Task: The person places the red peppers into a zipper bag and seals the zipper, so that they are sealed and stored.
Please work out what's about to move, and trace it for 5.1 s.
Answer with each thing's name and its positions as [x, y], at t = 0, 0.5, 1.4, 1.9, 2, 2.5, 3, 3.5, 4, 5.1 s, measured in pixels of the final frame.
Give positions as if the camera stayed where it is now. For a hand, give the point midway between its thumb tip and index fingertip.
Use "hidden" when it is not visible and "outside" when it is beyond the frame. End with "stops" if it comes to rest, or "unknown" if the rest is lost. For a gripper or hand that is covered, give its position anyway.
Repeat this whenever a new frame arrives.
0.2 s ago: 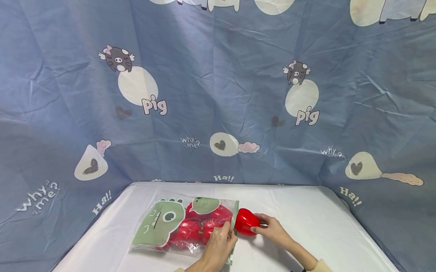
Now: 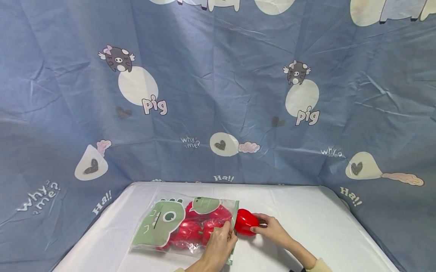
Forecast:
red bell pepper: [246, 222] [241, 222] [231, 217] [228, 215] [226, 215] [222, 215] stops
left hand: [229, 235] [229, 235] [229, 235] [228, 235] [228, 235] [228, 235] [228, 236] [229, 236] [228, 236] [233, 252]
right hand: [247, 222] [242, 220] [233, 218] [231, 216] [230, 216] [228, 216] [228, 216] [227, 215] [229, 216] [234, 239]

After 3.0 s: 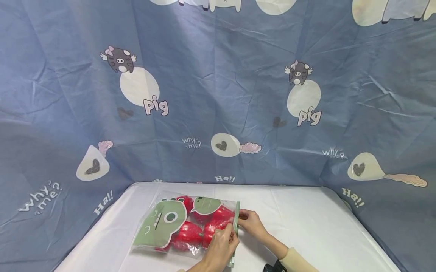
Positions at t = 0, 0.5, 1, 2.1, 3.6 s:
left hand: [229, 237] [230, 237] [229, 237] [234, 253] [227, 264]
right hand: [229, 217] [228, 216] [230, 217] [235, 240] [230, 262]

